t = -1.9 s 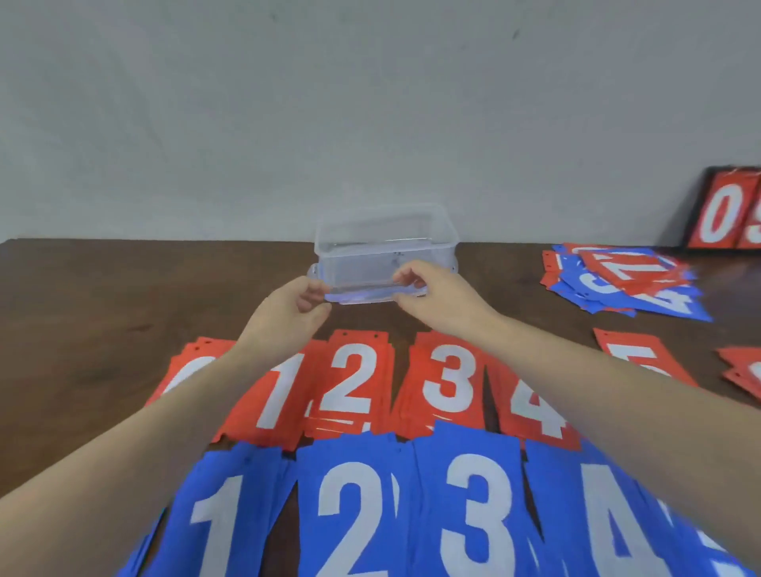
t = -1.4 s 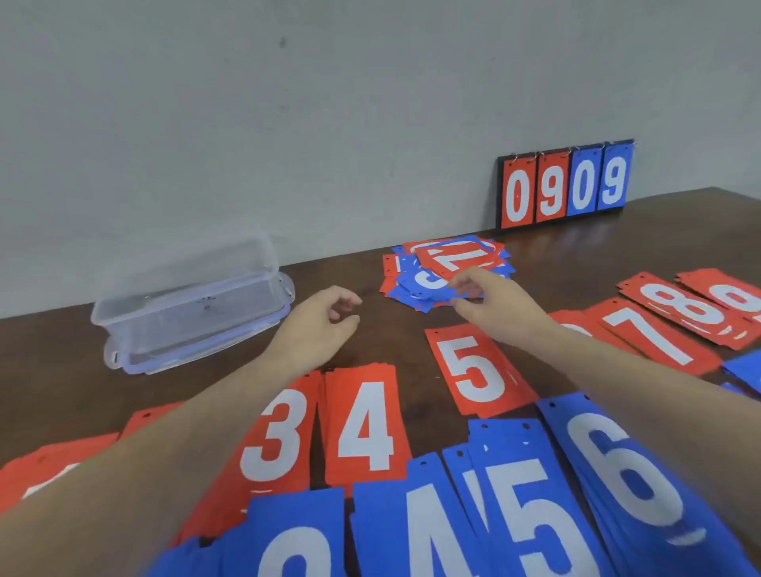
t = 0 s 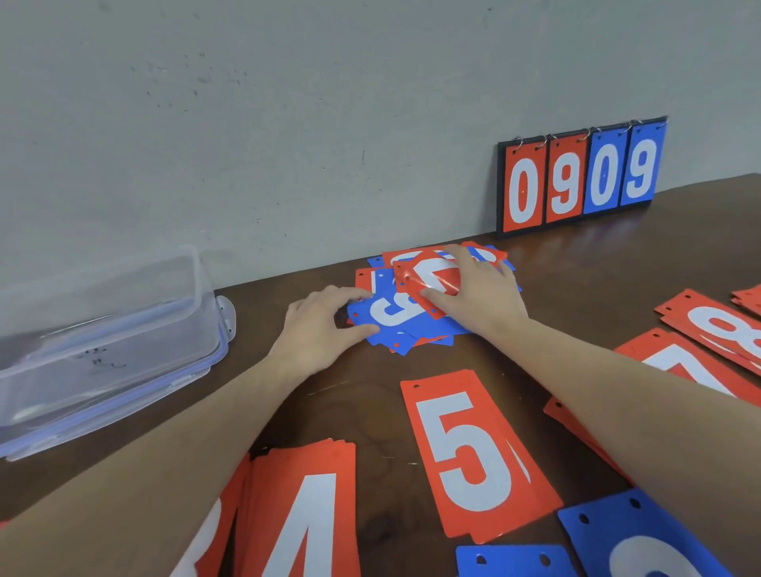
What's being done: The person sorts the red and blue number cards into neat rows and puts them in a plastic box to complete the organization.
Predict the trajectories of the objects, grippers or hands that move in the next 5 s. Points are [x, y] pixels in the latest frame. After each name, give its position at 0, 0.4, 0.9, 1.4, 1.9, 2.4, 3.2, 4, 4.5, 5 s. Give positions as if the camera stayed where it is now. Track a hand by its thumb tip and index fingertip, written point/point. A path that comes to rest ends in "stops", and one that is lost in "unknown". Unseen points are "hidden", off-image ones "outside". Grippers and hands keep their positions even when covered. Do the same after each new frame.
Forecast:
blue 6 card: [392, 310] [379, 298] [306, 326] [235, 420] [450, 478] outside stops
red 7 card: [433, 278] [433, 278] [422, 284] [448, 368] [647, 439] outside [699, 371] [686, 356] [677, 348] [677, 348]
red 7 card: hidden hidden hidden hidden [453, 285] [453, 285] [453, 285] [453, 285] [443, 283] [477, 276]
left hand: [375, 323]/[371, 296] [337, 306]/[349, 280] [228, 330]/[240, 276] [137, 394]/[152, 365] [385, 441]/[400, 422] [653, 547]/[672, 514] [515, 331]/[526, 321] [404, 310]/[384, 283] [406, 317]/[406, 282] [408, 327]/[398, 308]
right hand: [423, 286]/[444, 248] [422, 286]/[434, 242] [427, 264]/[423, 255] [444, 328]/[447, 299] [657, 388]/[643, 351] outside [696, 345]/[696, 320] [475, 274]/[471, 260] [444, 286]/[458, 249] [482, 275]/[494, 252]

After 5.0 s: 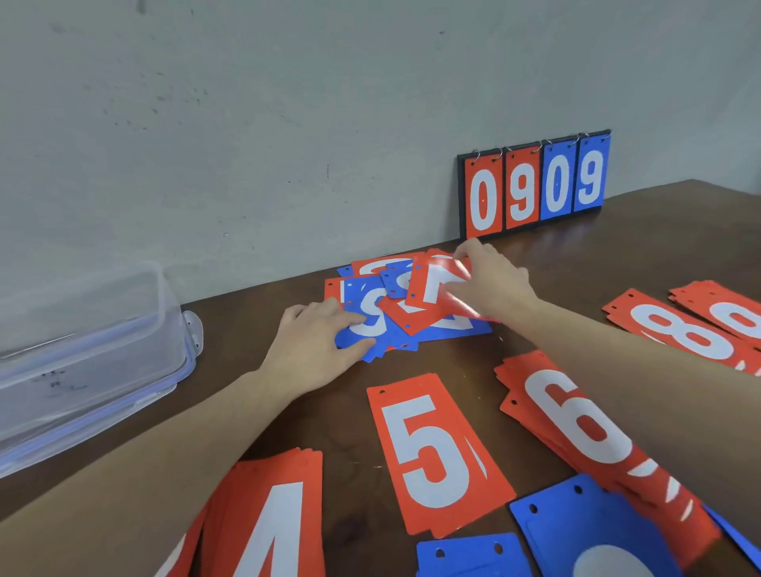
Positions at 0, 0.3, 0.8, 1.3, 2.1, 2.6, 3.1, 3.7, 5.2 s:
blue 6 card: [366, 312] [338, 320] [309, 319] [342, 333] [608, 564] stops
red 7 card: [440, 283] [443, 271] [442, 299] [521, 330] [744, 408] [662, 359] [609, 358] hidden [613, 335]
red 4 card: hidden hidden hidden hidden [426, 306] [426, 306] [426, 306] [426, 306] [346, 312]
blue 0 card: [398, 278] [398, 278] [398, 278] [398, 278] [398, 278] [398, 278] [398, 278] [424, 278] [433, 294]
left hand: [373, 335]/[365, 316] [350, 347]/[326, 335] [291, 363]/[296, 304] [313, 374]/[285, 311] [608, 541]/[600, 476] [529, 382]/[537, 354] [437, 339]/[447, 319] [370, 317]/[360, 297] [348, 328]/[332, 298]
right hand: [444, 282]/[455, 259] [449, 248]/[459, 248] [450, 269]/[455, 258] [531, 316]/[537, 271] outside [726, 361]/[715, 316] [633, 348]/[619, 309] [474, 285]/[463, 267] [428, 306]/[448, 258]

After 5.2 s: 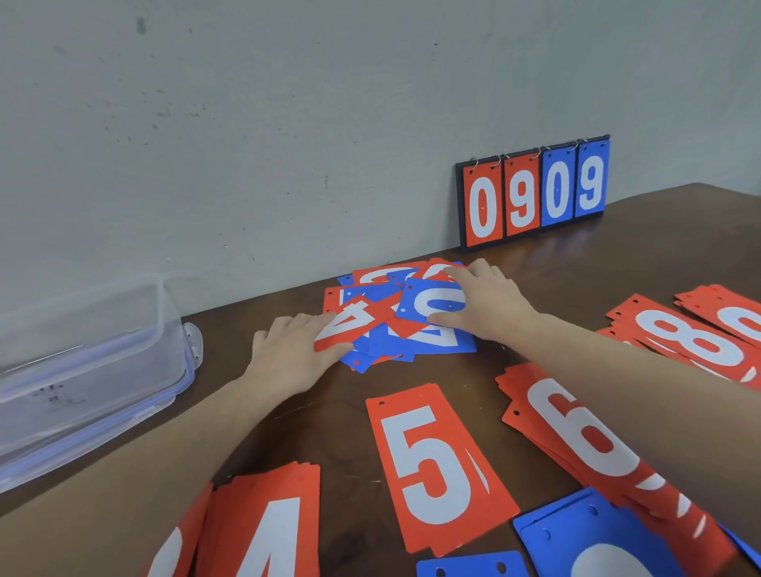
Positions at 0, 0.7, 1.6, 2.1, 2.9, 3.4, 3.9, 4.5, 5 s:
red 4 card: [346, 322] [341, 344] [329, 363] [247, 516] [274, 566] stops
blue 0 card: [434, 302] [454, 301] [518, 363] [466, 444] [373, 533] outside hidden hidden hidden
left hand: [347, 338]/[331, 308] [318, 365]/[326, 324] [283, 366]/[260, 310] [200, 464]/[219, 407] [110, 542]/[122, 524] unknown
right hand: [428, 315]/[448, 266] [452, 286]/[464, 273] [517, 372]/[526, 302] [472, 422]/[465, 382] [385, 507]/[376, 427] outside unknown

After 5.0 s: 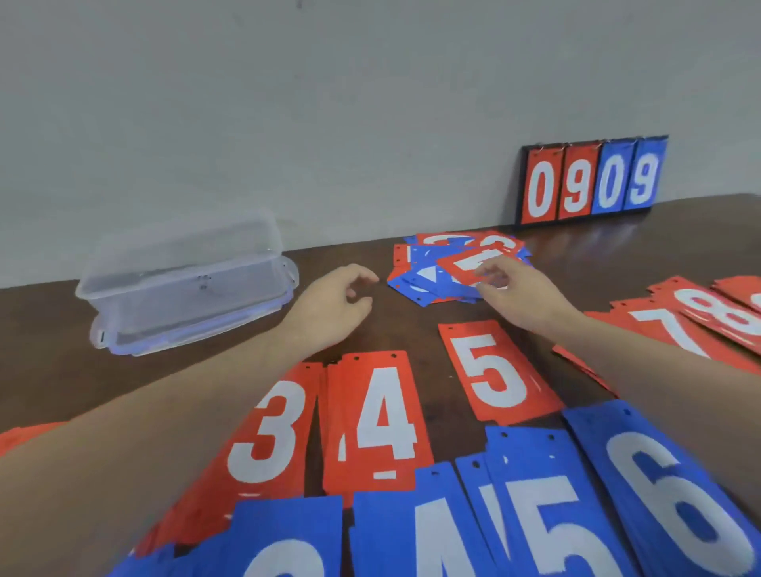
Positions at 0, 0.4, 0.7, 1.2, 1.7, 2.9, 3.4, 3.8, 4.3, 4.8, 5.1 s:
blue 4 card: [488, 294] [488, 294] [462, 284] [454, 288] [448, 287] [370, 370] [392, 481] [403, 527] stops
red 4 card: [473, 263] [468, 265] [475, 265] [478, 264] [512, 229] [515, 360] [503, 391] [410, 380] [366, 405] stops
left hand: [366, 301]/[376, 282] [461, 291]/[466, 275] [456, 290]/[445, 283] [457, 288]/[424, 264] [442, 287]/[422, 269] [346, 358]/[351, 317] [388, 466]/[413, 426] [323, 399]/[332, 392] [345, 320]/[359, 316] [415, 287]/[423, 269] [427, 286]/[426, 274]
right hand: [482, 286]/[476, 277] [478, 266]/[480, 247] [463, 276]/[493, 259] [471, 283]/[487, 241] [511, 258]/[513, 241] [518, 312]/[514, 287] [509, 338]/[503, 311] [419, 333]/[419, 308] [404, 315]/[406, 305] [493, 270]/[486, 257] [481, 256]/[483, 241]

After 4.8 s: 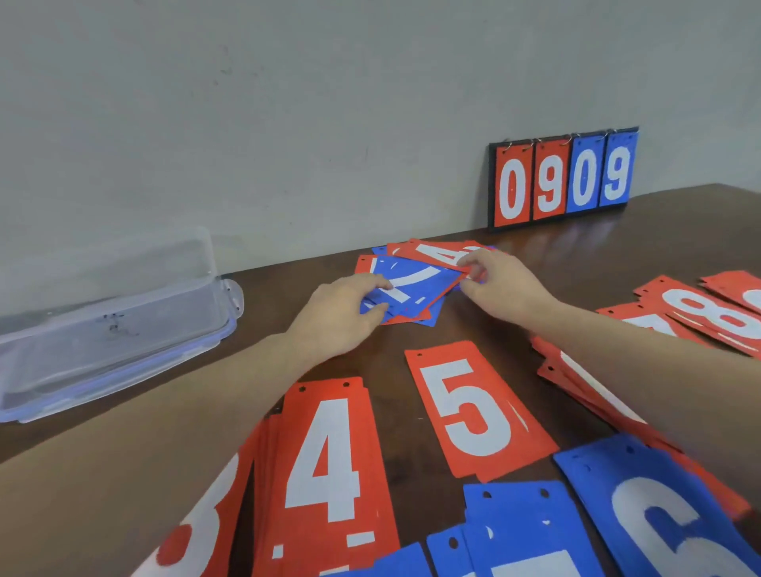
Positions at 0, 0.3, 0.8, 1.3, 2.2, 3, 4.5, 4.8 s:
blue 7 card: [407, 283] [406, 292] [391, 301] [378, 296] [314, 377] [366, 487] outside outside
red 4 card: [439, 253] [438, 255] [446, 265] [463, 260] [474, 356] [618, 478] [735, 435] [519, 412]
left hand: [379, 306]/[388, 285] [392, 304]/[392, 289] [387, 302]/[377, 276] [346, 300]/[359, 250] [250, 377]/[272, 332] [330, 456]/[334, 418] [591, 371]/[607, 368] [347, 360]/[374, 354]
right hand: [466, 281]/[459, 267] [454, 265]/[455, 248] [443, 280]/[457, 263] [447, 286]/[473, 232] [485, 373]/[506, 278] [635, 440]/[622, 386] outside/[738, 352] [535, 367]/[515, 332]

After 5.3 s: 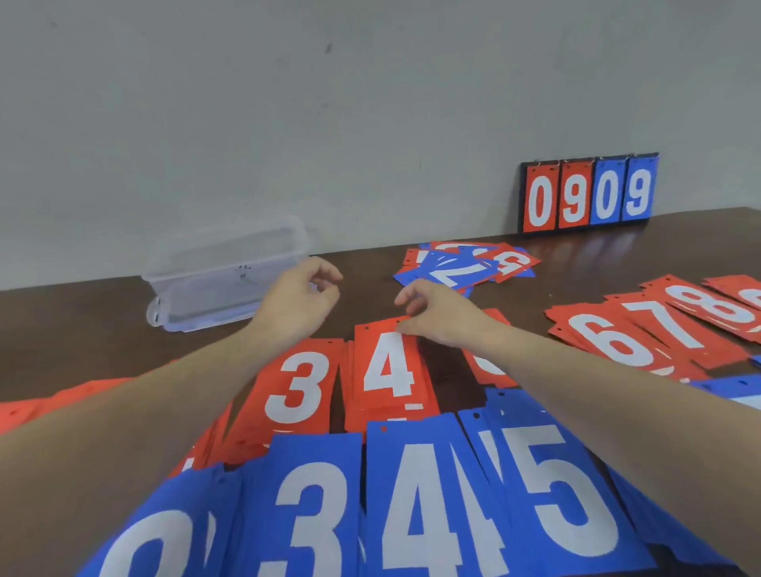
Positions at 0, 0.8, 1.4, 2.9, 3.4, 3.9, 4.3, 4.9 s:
red 4 card: [388, 363] [386, 381] [386, 381] [386, 381] [386, 381] [386, 381] [386, 381] hidden
blue 7 card: [458, 274] [457, 271] [437, 285] [381, 311] [379, 319] [439, 325] [560, 323] [745, 374]
red 5 card: [511, 262] [506, 257] [520, 269] [527, 293] [529, 343] [497, 344] [509, 331] [509, 331]
left hand: [328, 284]/[339, 280] [452, 280]/[456, 262] [432, 285]/[414, 260] [355, 290]/[362, 259] [355, 293]/[349, 273] [422, 292]/[416, 275] [542, 298]/[545, 272] [729, 328]/[730, 319]
right hand: [396, 326]/[397, 306] [506, 263]/[509, 254] [508, 275]/[528, 250] [553, 293]/[552, 286] [518, 302]/[522, 288] [486, 315]/[481, 291] [627, 276]/[619, 269] outside

